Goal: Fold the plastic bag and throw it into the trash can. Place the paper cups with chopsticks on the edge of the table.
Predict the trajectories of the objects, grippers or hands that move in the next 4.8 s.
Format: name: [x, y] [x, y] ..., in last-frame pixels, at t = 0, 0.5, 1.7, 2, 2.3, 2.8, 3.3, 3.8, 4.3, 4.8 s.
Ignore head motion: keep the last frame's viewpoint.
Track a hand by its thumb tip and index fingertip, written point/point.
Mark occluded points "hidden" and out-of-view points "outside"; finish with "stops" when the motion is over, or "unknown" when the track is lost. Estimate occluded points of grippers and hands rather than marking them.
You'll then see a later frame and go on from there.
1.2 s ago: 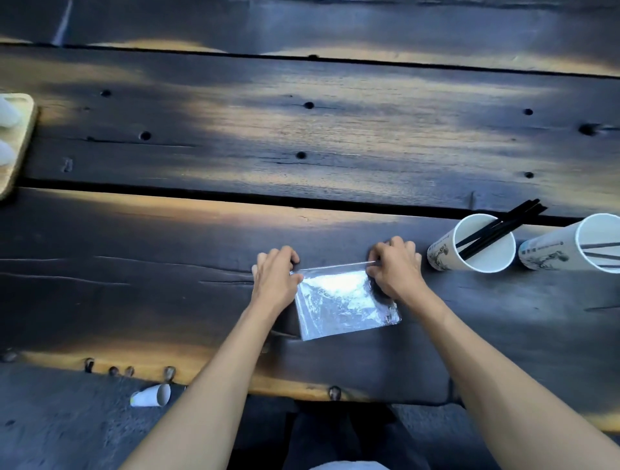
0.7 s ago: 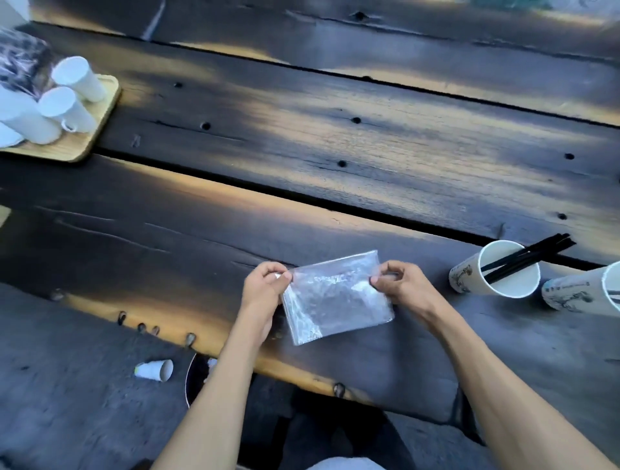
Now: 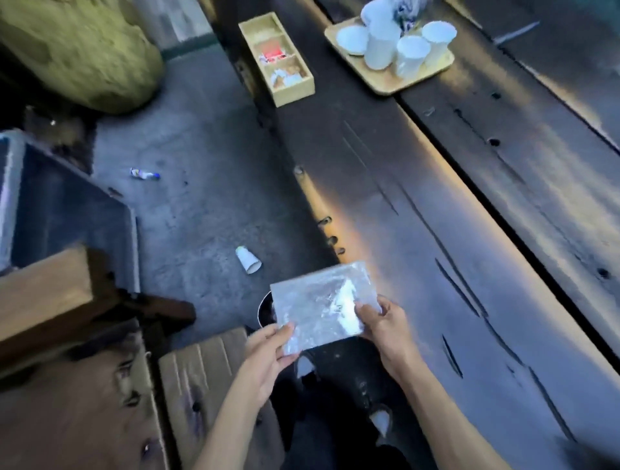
clear folded plastic bag: [325, 306] [285, 323] [294, 307] [294, 307] [294, 307] [294, 307] hidden hidden hidden hidden
left hand: [293, 326]/[294, 328] [266, 346]/[264, 347] [258, 279]/[245, 273] [280, 245]/[255, 212] [436, 287]/[401, 209] outside outside outside outside outside
right hand: [354, 307]/[352, 309] [309, 317]/[309, 317] [292, 273]/[292, 269] [326, 238]/[338, 215] [468, 266]/[536, 223] outside unknown

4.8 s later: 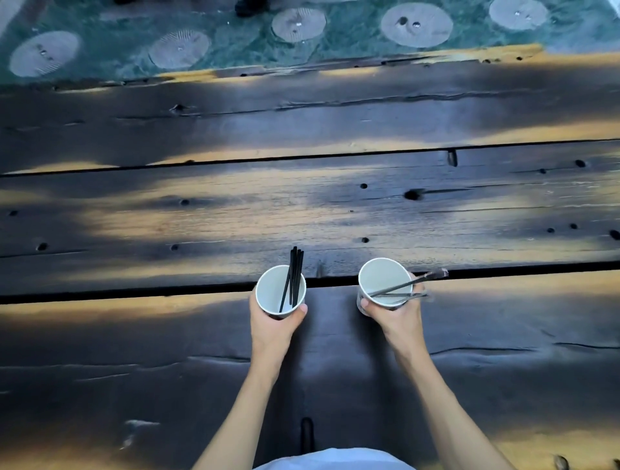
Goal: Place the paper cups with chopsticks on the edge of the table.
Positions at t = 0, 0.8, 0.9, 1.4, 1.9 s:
paper cup with black chopsticks: [281, 293] [275, 138] [275, 128] [273, 118] [275, 118]
paper cup with wrapped chopsticks: [383, 287] [348, 129] [346, 121] [334, 115] [334, 116]
left hand: [307, 307]/[274, 284] [293, 147]/[265, 127] [293, 137]/[265, 116] [289, 123]/[262, 108] [291, 132]/[259, 113]
right hand: [361, 301]/[392, 275] [331, 135]/[355, 121] [328, 127]/[353, 112] [318, 119]/[343, 105] [318, 128]/[345, 114]

